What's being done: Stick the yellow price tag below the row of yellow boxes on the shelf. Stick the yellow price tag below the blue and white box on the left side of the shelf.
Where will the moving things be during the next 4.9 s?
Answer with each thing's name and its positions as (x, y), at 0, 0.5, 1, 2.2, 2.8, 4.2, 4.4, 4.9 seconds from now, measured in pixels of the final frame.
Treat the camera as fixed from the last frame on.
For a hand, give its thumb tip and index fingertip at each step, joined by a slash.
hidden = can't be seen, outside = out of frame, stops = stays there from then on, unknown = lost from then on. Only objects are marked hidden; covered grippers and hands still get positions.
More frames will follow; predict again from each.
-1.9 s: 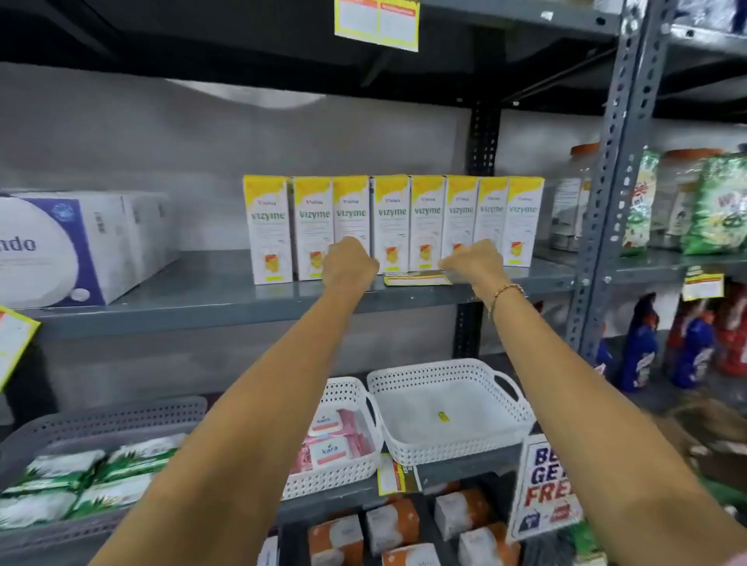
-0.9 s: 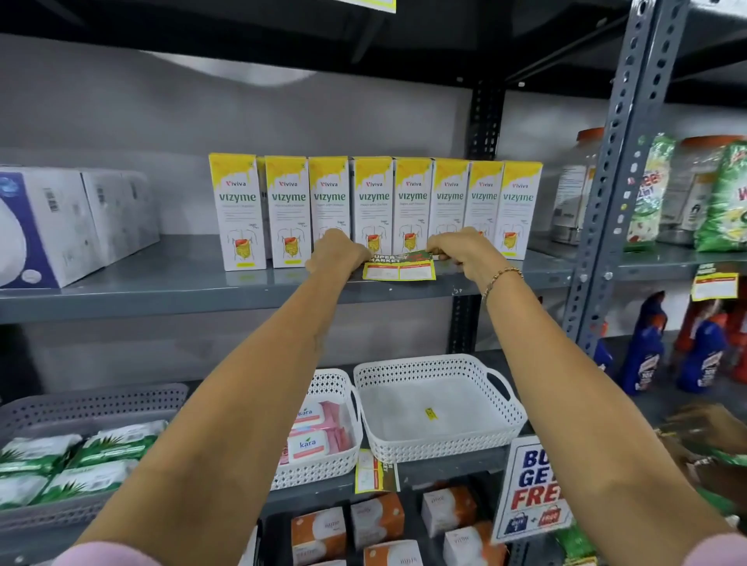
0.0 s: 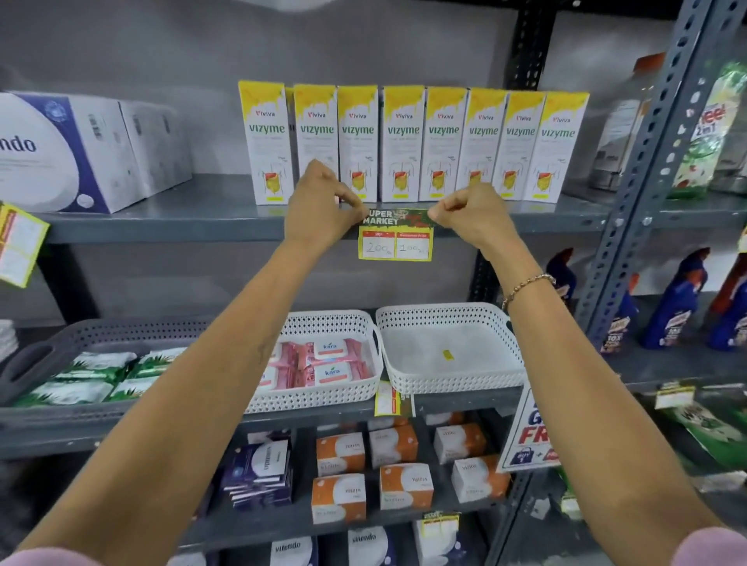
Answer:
yellow price tag: (396, 235) (394, 253) (392, 245) (395, 248) (396, 248) (425, 254) stops
left hand: (369, 208)/(359, 204) (369, 222)/(366, 223) (370, 213)/(362, 213) (370, 220)/(367, 221) (396, 220)/(373, 204) (67, 210)/(69, 220) outside outside
right hand: (431, 211)/(432, 216) (430, 227)/(430, 229) (430, 218)/(430, 219) (431, 219)/(430, 223) (408, 216)/(426, 211) (144, 208)/(146, 210) (41, 198)/(42, 201) outside

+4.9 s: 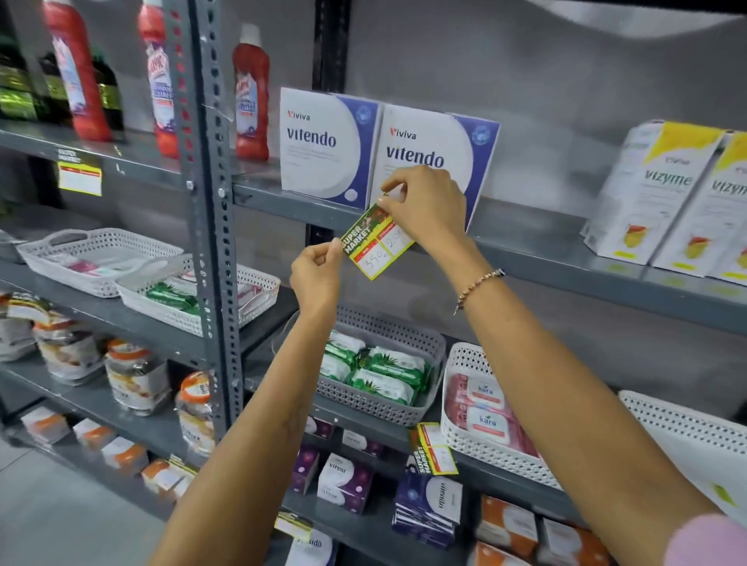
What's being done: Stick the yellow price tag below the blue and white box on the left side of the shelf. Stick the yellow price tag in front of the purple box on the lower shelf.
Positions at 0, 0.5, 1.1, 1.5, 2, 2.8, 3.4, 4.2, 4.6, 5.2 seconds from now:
yellow price tag: (377, 240) (375, 243) (360, 248) (362, 247) (362, 245) (360, 244) (364, 243) (362, 243) (360, 256) (360, 256)
left hand: (335, 238)/(337, 247) (328, 228)/(330, 235) (333, 212)/(329, 214) (332, 214)/(328, 216) (332, 211)/(327, 213) (364, 220)/(338, 195) (348, 217)/(335, 203) (331, 222)/(327, 204) (401, 408)/(392, 419) (413, 474)/(421, 487)
right hand: (381, 193)/(382, 190) (404, 210)/(399, 217) (396, 229)/(402, 242) (399, 230)/(403, 242) (399, 224)/(400, 240) (362, 222)/(408, 216) (400, 226)/(425, 218) (399, 267)/(417, 277) (443, 429)/(446, 436) (454, 471)/(458, 477)

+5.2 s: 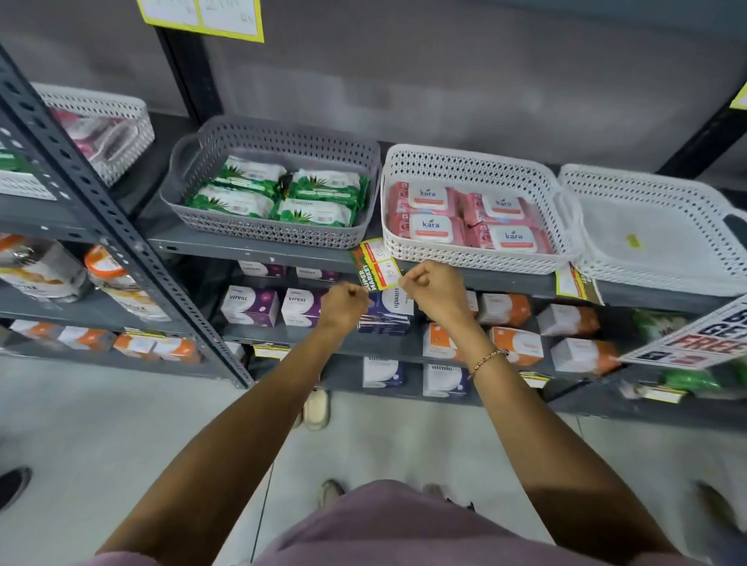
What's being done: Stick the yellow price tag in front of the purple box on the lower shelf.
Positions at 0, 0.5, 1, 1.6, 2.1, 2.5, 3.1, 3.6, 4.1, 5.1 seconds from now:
yellow price tag: (376, 265) (370, 293) (313, 274) (287, 273) (277, 270) (280, 276) (282, 271) stops
left hand: (362, 291)/(370, 300) (336, 289)/(339, 296) (281, 247)/(276, 250) (263, 257)/(261, 260) (252, 258)/(252, 260) (245, 270)/(254, 260) (256, 259)/(253, 260) (258, 257)/(251, 257) (275, 258)/(251, 251) (242, 270)/(246, 255)
right hand: (400, 279)/(404, 284) (373, 260)/(367, 250) (340, 258)/(341, 261) (315, 262)/(316, 265) (315, 265)/(317, 270) (309, 267)/(313, 268) (309, 260)/(315, 270) (310, 261)/(316, 270) (297, 264)/(322, 262) (317, 265)/(322, 270)

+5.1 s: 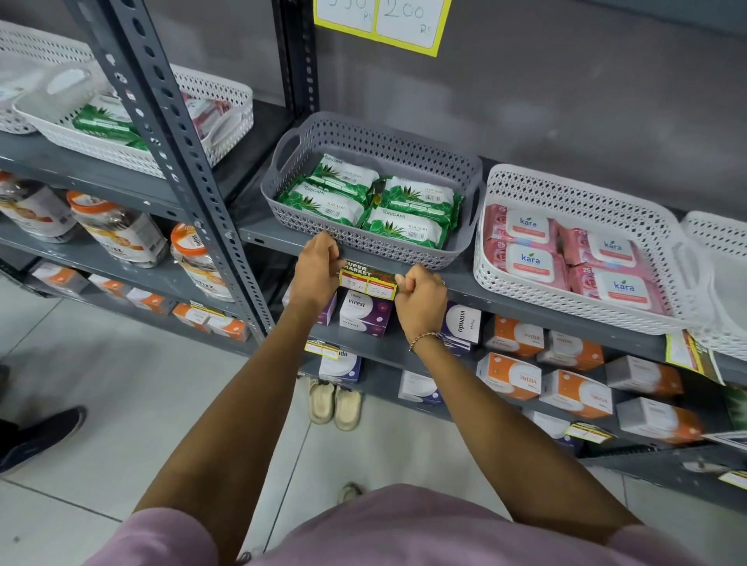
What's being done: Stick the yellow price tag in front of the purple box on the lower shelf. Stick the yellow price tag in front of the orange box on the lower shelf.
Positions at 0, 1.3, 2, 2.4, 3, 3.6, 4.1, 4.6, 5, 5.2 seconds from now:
yellow price tag: (692, 355) (703, 354) (623, 388) (571, 358) (566, 345) (565, 340) stops
left hand: (325, 274)/(333, 261) (646, 350)/(647, 355) (599, 346)/(596, 358) (541, 332)/(535, 335) (540, 322)/(532, 323) (532, 317)/(529, 321) stops
right hand: (402, 283)/(410, 291) (722, 374)/(703, 391) (663, 389)/(670, 407) (599, 348)/(597, 350) (592, 339)/(593, 344) (593, 340)/(592, 347) (593, 338)/(594, 345) (598, 345)/(595, 345) (597, 339)/(595, 344) (595, 336)/(604, 342)

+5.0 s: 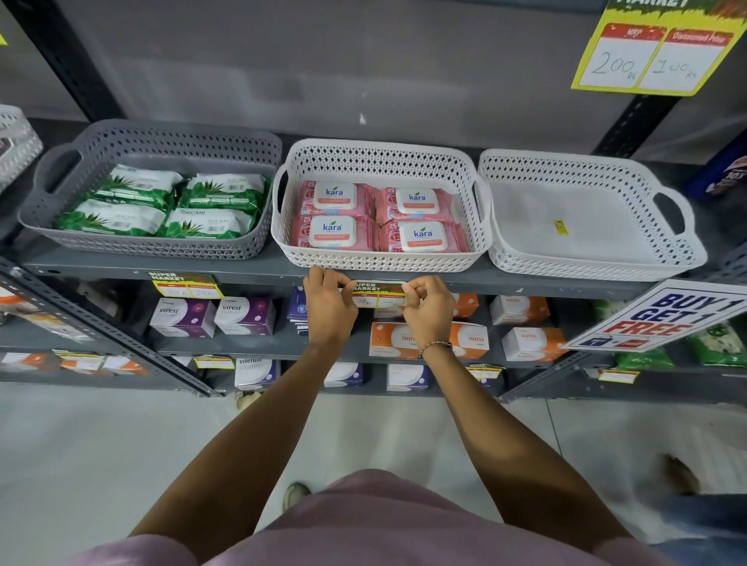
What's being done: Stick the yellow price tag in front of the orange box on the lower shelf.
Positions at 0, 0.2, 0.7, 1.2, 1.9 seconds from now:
left hand: (346, 282)/(345, 284) (348, 285)/(345, 285) (370, 286)/(340, 282) stops
right hand: (413, 288)/(411, 293) (409, 285)/(416, 289) (380, 285)/(420, 276) stops

